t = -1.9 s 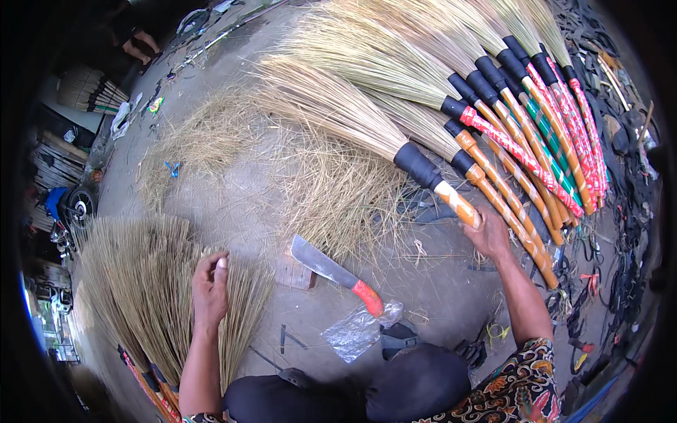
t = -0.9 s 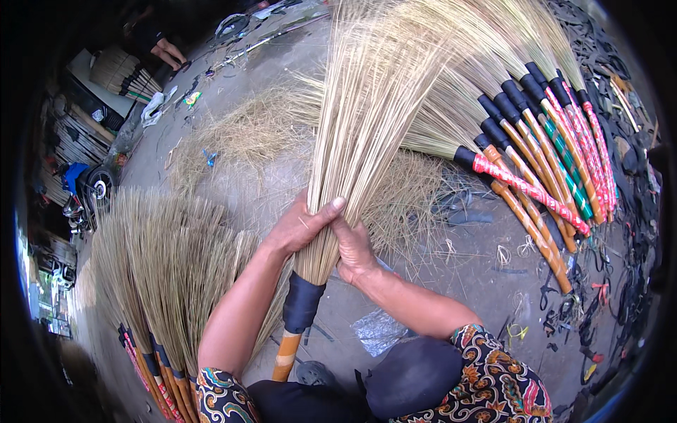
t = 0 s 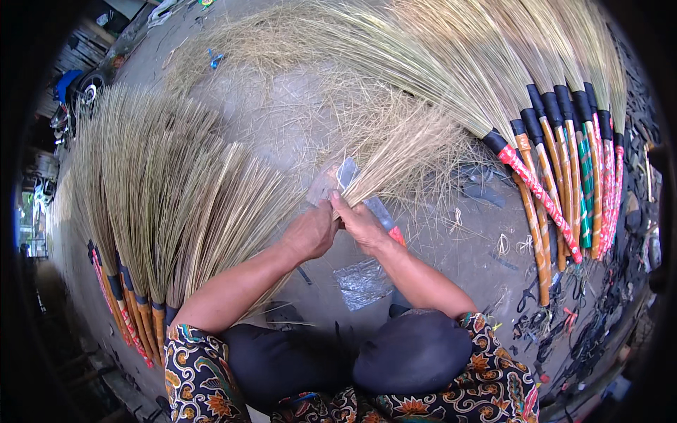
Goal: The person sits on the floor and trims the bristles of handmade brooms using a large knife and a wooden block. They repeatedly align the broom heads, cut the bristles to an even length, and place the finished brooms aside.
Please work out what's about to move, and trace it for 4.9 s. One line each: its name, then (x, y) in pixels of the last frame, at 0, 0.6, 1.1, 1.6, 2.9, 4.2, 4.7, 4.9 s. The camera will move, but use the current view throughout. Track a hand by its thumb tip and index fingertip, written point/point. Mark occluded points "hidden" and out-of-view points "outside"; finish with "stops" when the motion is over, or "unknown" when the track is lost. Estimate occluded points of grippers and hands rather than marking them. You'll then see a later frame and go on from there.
grass broom with orange handle: (264, 290) (229, 281) (227, 274) (228, 276) (233, 276) (253, 289) (191, 319) (180, 329)
large knife with red handle: (380, 211) (404, 216) (363, 201) (363, 197) (373, 182) (363, 188) (378, 208) (378, 208)
left hand: (338, 219)/(325, 213) (326, 200)/(311, 214) (329, 208)/(313, 217) (331, 209)/(313, 212) (328, 202)/(314, 209) (325, 228)/(315, 215) (213, 345)/(182, 311) (210, 340)/(185, 324)
right hand: (336, 198)/(337, 187) (405, 245)/(407, 243) (376, 222)/(383, 220) (375, 214)/(383, 217) (374, 214)/(380, 215) (347, 220)/(358, 197) (297, 187)/(294, 181) (288, 159)/(284, 154)

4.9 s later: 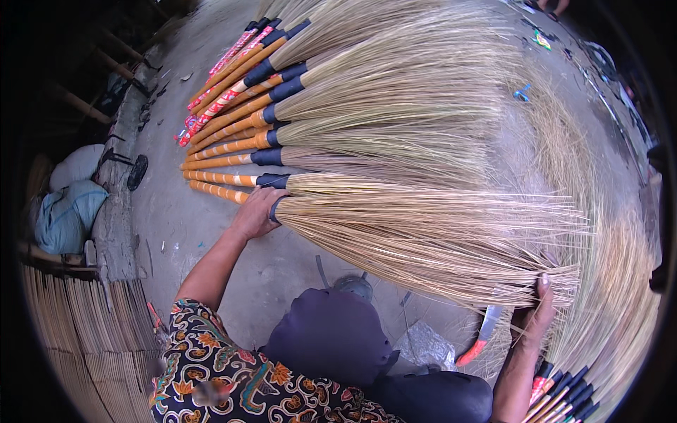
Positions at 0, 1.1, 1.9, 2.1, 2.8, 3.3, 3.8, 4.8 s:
grass broom with orange handle: (323, 222) (310, 52) (381, 73) (352, 59) stops
grass broom with red patterned handle: (554, 347) (554, 347) (546, 342) (555, 334) (587, 300) (488, 309) (427, 291) (344, 230)
large knife with red handle: (486, 330) (486, 330) (486, 330) (486, 330) (486, 330) (486, 330) (486, 330) (509, 332)
left hand: (281, 227)/(287, 192) (304, 76)/(287, 65) (383, 87)/(378, 74) (511, 168)/(511, 156) (575, 319)/(575, 294) (561, 338)/(563, 307) (478, 320)/(469, 303) (475, 285)/(456, 274)
right hand: (543, 281)/(536, 265) (531, 361)/(538, 363) (508, 408)/(522, 411) (512, 403)/(520, 405) (572, 357)/(571, 331) (509, 307)/(515, 293) (551, 309)/(541, 297) (482, 357)/(483, 355)

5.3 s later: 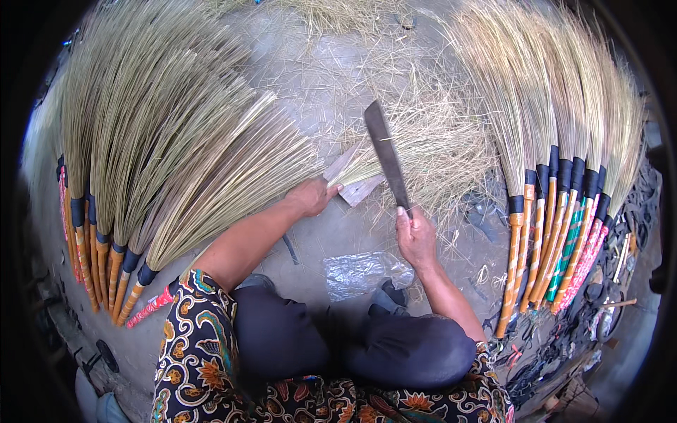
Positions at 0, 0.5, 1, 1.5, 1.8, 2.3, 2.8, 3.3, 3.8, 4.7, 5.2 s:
grass broom with red patterned handle: (206, 257) (208, 254) (208, 253) (209, 255) (208, 252) (263, 279) (250, 276) (206, 258) (194, 270) (79, 293) hidden
large knife with red handle: (394, 174) (412, 165) (381, 198) (380, 195) (379, 197) (455, 260) (458, 251) (461, 242) stops
flat wooden chopping block: (357, 178) (357, 178) (357, 178) (357, 178) (357, 178) (357, 178) (357, 178) (378, 149) (383, 154) (493, 297) (504, 310)
pile of straw clippings: (434, 148) (434, 148) (434, 148) (434, 148) (434, 148) (434, 148) (421, 116) (370, 25) stops
left hand: (341, 184)/(324, 189) (340, 191)/(321, 192) (339, 192)/(321, 192) (339, 188)/(320, 188) (339, 191)/(321, 191) (350, 241)/(338, 237) (333, 232)/(317, 230) (330, 224)/(316, 224) (325, 219)/(310, 217) (141, 242)/(140, 218) unknown
right hand: (397, 214)/(400, 218) (400, 206)/(399, 212) (391, 216)/(393, 223) (386, 222)/(390, 226) (385, 224)/(391, 226) (447, 270)/(469, 262) (461, 126)/(435, 130) (381, 176)/(389, 129) (377, 179)/(351, 142) (466, 352)/(477, 329) (544, 397)/(539, 387)

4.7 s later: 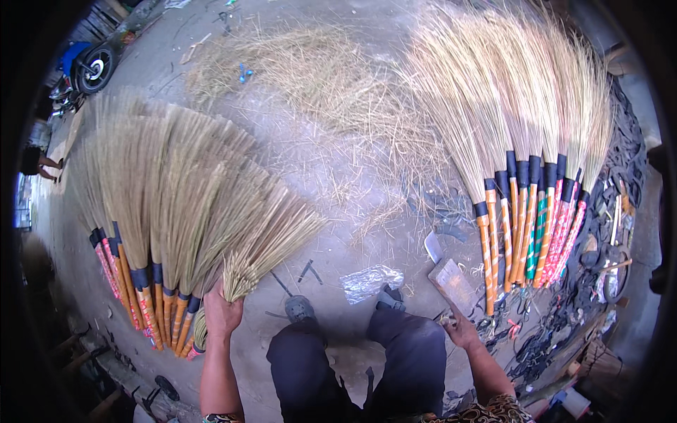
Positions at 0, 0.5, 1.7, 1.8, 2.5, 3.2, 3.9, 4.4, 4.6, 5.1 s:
grass broom with red patterned handle: (203, 328) hidden (525, 307) (527, 312) (514, 316) (404, 79) (444, 18) outside outside outside
pile of straw clippings: (344, 93) (344, 93) (344, 93) (344, 93) (344, 93) (321, 44) outside (274, 6) (277, 9) (283, 38)
right hand: (443, 326)/(452, 310) (509, 356)/(510, 350) (511, 402)/(520, 390) (508, 408)/(516, 399) (488, 401)/(492, 391) (417, 125)/(425, 141) (508, 73)/(506, 83) outside outside outside

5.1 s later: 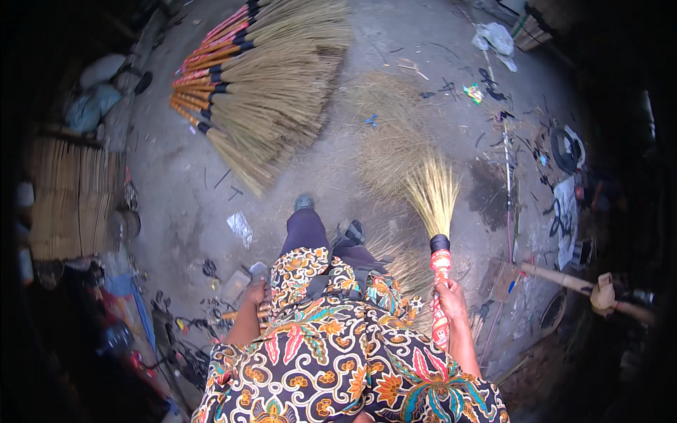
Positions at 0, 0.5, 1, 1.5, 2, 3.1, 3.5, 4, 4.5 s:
grass broom with red patterned handle: (438, 226) (275, 201) (230, 249) (377, 222) (338, 187) (466, 183) (401, 141) (447, 108) (421, 147)
pile of straw clippings: (394, 148) (394, 148) (394, 148) (380, 155) (395, 156) (476, 157) (475, 129) (474, 132) (452, 138)
crumpled clear plastic sheet: (240, 227) (240, 227) (289, 214) (360, 195) (364, 190) stops
left hand: (262, 276)/(269, 284) (255, 300)/(262, 302) (251, 354)/(260, 354) (230, 291)/(240, 292) (244, 298)/(252, 302) (263, 232)/(268, 242) (254, 188)/(259, 198) (284, 246)/(291, 253) (294, 242)/(302, 248)
right hand: (434, 282)/(435, 284) (342, 273)/(335, 239) (253, 270)/(256, 268) (399, 293)/(402, 278) (360, 228)/(360, 221) (455, 213)/(457, 214) (416, 197)/(415, 189) (455, 139)/(453, 141) (440, 181)/(439, 183)

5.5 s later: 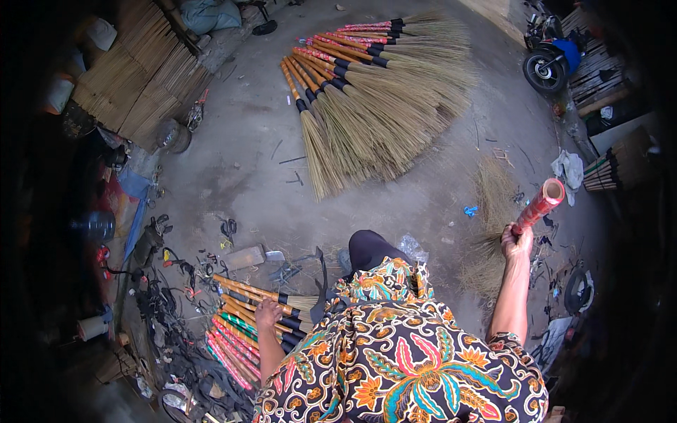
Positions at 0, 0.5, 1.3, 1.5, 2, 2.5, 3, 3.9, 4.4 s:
grass broom with red patterned handle: (508, 246) (504, 137) (394, 82) (369, 79) (363, 83) (373, 59) stops
left hand: (264, 296)/(271, 299) (257, 275)/(263, 280) (181, 222)/(189, 228) (155, 195)/(163, 200) (188, 175)/(194, 185) (185, 105)/(190, 117) (219, 71)/(219, 78) (201, 98)/(203, 98) (187, 136)/(187, 135)
right hand: (526, 221)/(520, 221) (438, 95)/(434, 99) (320, 53)/(316, 60) (305, 40)/(309, 48) (321, 38)/(324, 46) (359, 23)/(366, 46) (287, 133)/(285, 143) (181, 147)/(179, 151) (168, 196)/(166, 198)

